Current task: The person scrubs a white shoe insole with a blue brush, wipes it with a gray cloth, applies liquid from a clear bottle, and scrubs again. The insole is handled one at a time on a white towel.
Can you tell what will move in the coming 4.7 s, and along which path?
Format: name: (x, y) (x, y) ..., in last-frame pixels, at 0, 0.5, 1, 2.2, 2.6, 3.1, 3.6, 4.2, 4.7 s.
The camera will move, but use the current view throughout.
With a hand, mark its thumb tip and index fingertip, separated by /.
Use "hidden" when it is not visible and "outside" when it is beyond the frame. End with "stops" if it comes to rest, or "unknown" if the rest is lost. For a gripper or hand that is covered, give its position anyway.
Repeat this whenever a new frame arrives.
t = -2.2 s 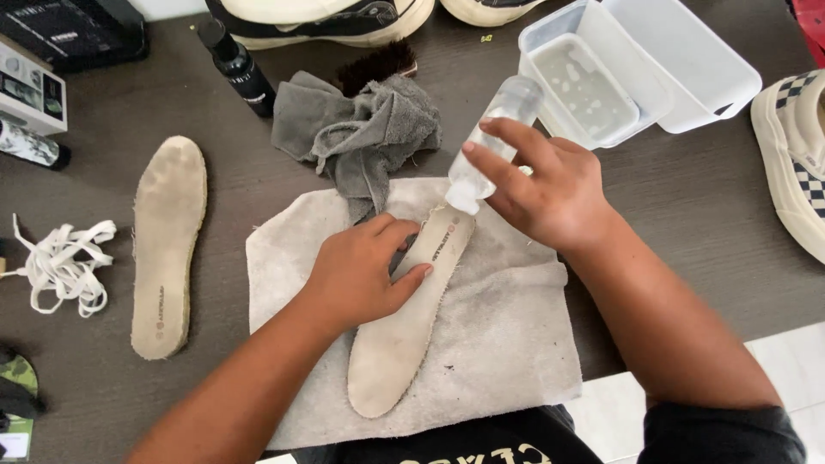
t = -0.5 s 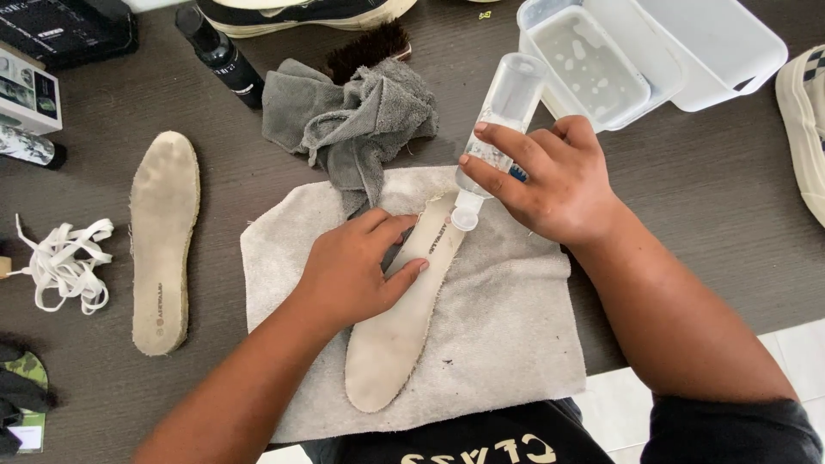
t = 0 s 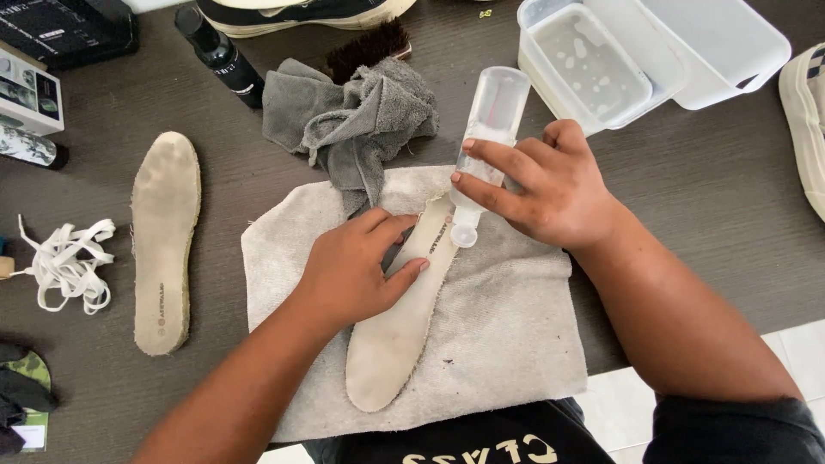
clear plastic bottle with flip cap: (489, 142) (484, 146) (486, 108) (491, 86) stops
left hand: (422, 261)/(418, 222) (422, 262)/(418, 221) (421, 261)/(417, 223) (429, 268)/(417, 215) (436, 276)/(414, 210) stops
right hand: (484, 163)/(458, 176) (474, 169)/(465, 157) (474, 137)/(498, 63) (460, 221)/(463, 184) (472, 241)/(468, 201) (457, 284)/(449, 250) (464, 256)/(461, 208) (454, 286)/(448, 227) (463, 270)/(459, 205)

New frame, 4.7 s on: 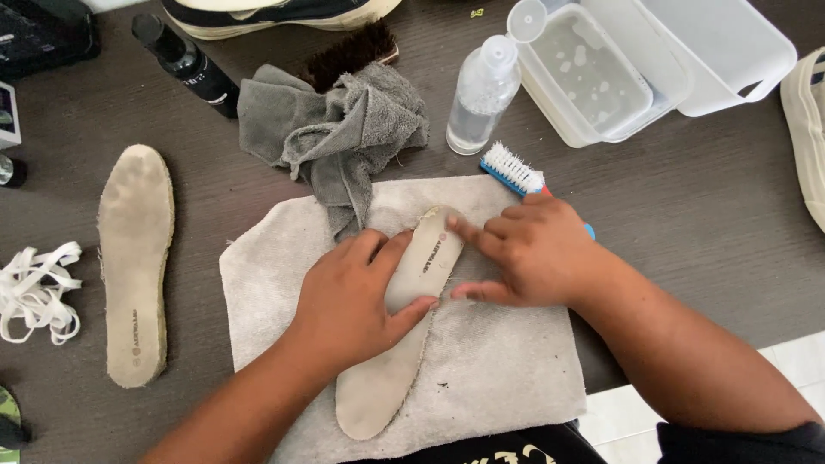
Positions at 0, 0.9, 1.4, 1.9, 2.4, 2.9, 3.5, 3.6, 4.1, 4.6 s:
blue and red scrub brush: (528, 184) (528, 184) (528, 184) (528, 184) (527, 188) (538, 199) (657, 61) (640, 64) (624, 84) (640, 69)
left hand: (428, 300)/(407, 235) (429, 301)/(406, 237) (426, 303)/(407, 237) (426, 302)/(407, 236) (395, 258)/(398, 237) (402, 268)/(401, 239) stops
right hand: (456, 294)/(450, 224) (453, 286)/(450, 214) (487, 257)/(466, 224) (528, 225)/(529, 212) (544, 213)/(575, 201) (552, 227)/(555, 210) (675, 96)/(665, 76) (659, 100)/(651, 74) (651, 101)/(634, 86) (674, 95)/(655, 76)

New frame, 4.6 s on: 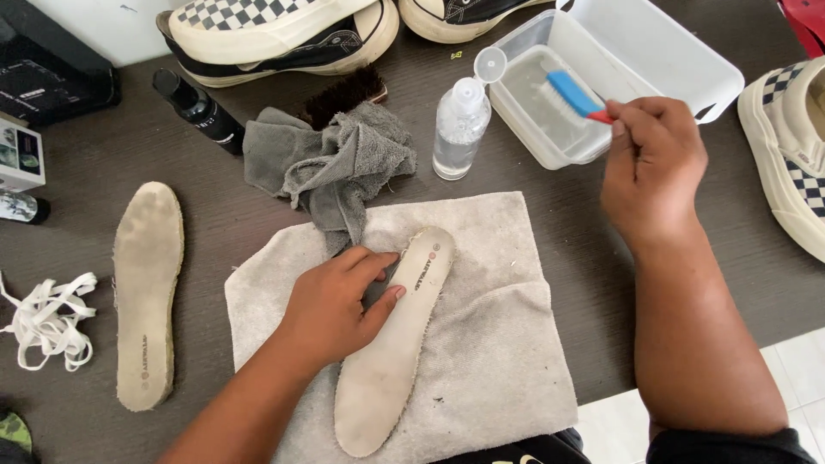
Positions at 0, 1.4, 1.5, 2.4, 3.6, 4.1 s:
blue and red scrub brush: (583, 103) (588, 98) (584, 98) (596, 94) (610, 91) (627, 63)
right hand: (627, 122)/(610, 106) (631, 124)/(612, 110) (629, 126)/(606, 112) (645, 124)/(619, 115) (674, 129)/(650, 116) (662, 146)/(647, 92)

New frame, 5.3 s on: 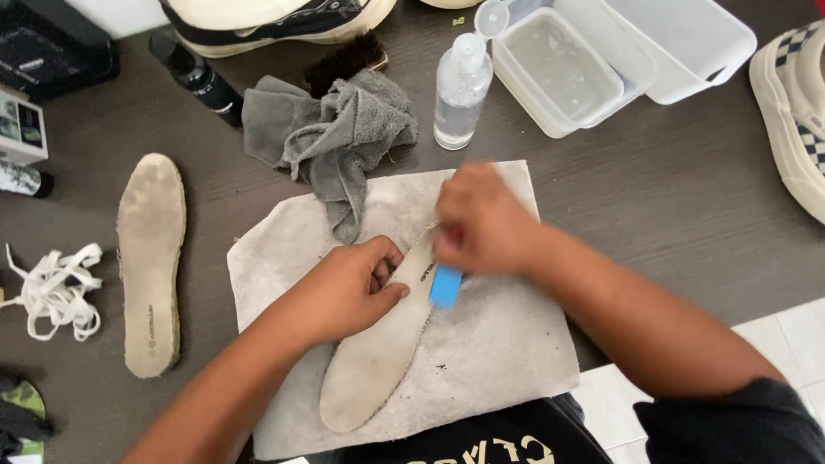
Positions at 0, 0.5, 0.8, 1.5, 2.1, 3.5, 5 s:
blue and red scrub brush: (447, 275) (442, 289) (456, 272) (450, 281) (453, 273) (457, 282) (454, 240)
left hand: (397, 287)/(396, 268) (397, 284)/(413, 237) (394, 288)/(419, 240) stops
right hand: (433, 234)/(460, 234) (424, 245)/(444, 246) (440, 232)/(463, 234) (430, 235)/(451, 239) (431, 233)/(452, 238) (431, 245)/(453, 253) (460, 192)/(476, 194)

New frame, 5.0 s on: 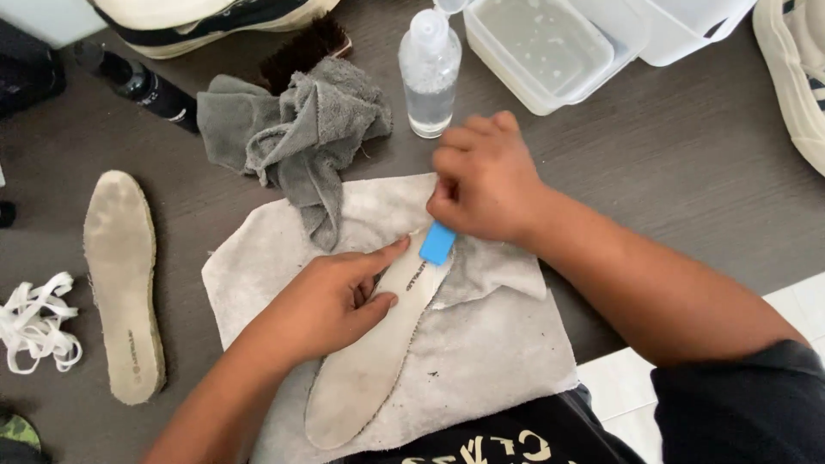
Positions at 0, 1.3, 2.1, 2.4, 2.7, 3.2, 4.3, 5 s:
blue and red scrub brush: (440, 238) (420, 302) (418, 279) (422, 231) (419, 237) (417, 234) (407, 260) (401, 278)
left hand: (388, 295)/(406, 239) (384, 301)/(395, 253) (381, 294)/(397, 257) (382, 295)/(391, 247) (386, 300)/(385, 245) stops
right hand: (443, 185)/(459, 188) (397, 256)/(416, 256) (412, 207)/(431, 205) (419, 191)/(439, 196) (427, 183)/(441, 188) (428, 180)/(442, 188) (405, 208)/(422, 214) (397, 222)/(415, 229)

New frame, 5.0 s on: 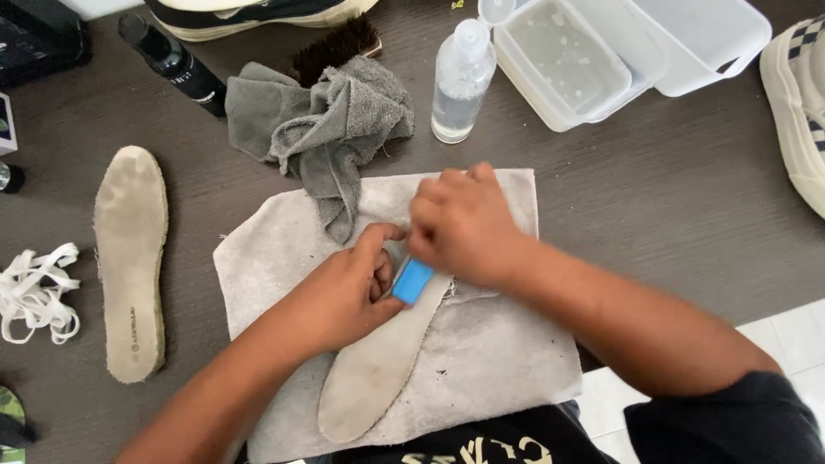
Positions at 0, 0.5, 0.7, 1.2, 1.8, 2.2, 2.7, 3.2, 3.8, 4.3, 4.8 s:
blue and red scrub brush: (414, 276) (419, 267) (422, 265) (437, 269) (449, 264) (444, 300) (448, 301) (455, 300) (465, 245) (461, 235) (450, 234)
left hand: (397, 301)/(398, 242) (399, 298)/(397, 244) (398, 300)/(397, 247) (399, 297)/(398, 249) (404, 294)/(423, 250) (407, 297)/(424, 253) (404, 297)/(419, 253) (406, 295)/(423, 250) (406, 297)/(423, 252) (409, 294)/(426, 249) (407, 296)/(420, 240)
right hand: (414, 221)/(432, 229) (422, 214)/(438, 224) (426, 210)/(444, 219) (433, 215)/(453, 224) (447, 203)/(468, 212) (432, 248)/(450, 253) (436, 248)/(455, 256) (438, 245)/(460, 252) (459, 191)/(481, 197) (459, 181)/(482, 189) (455, 181)/(476, 187)

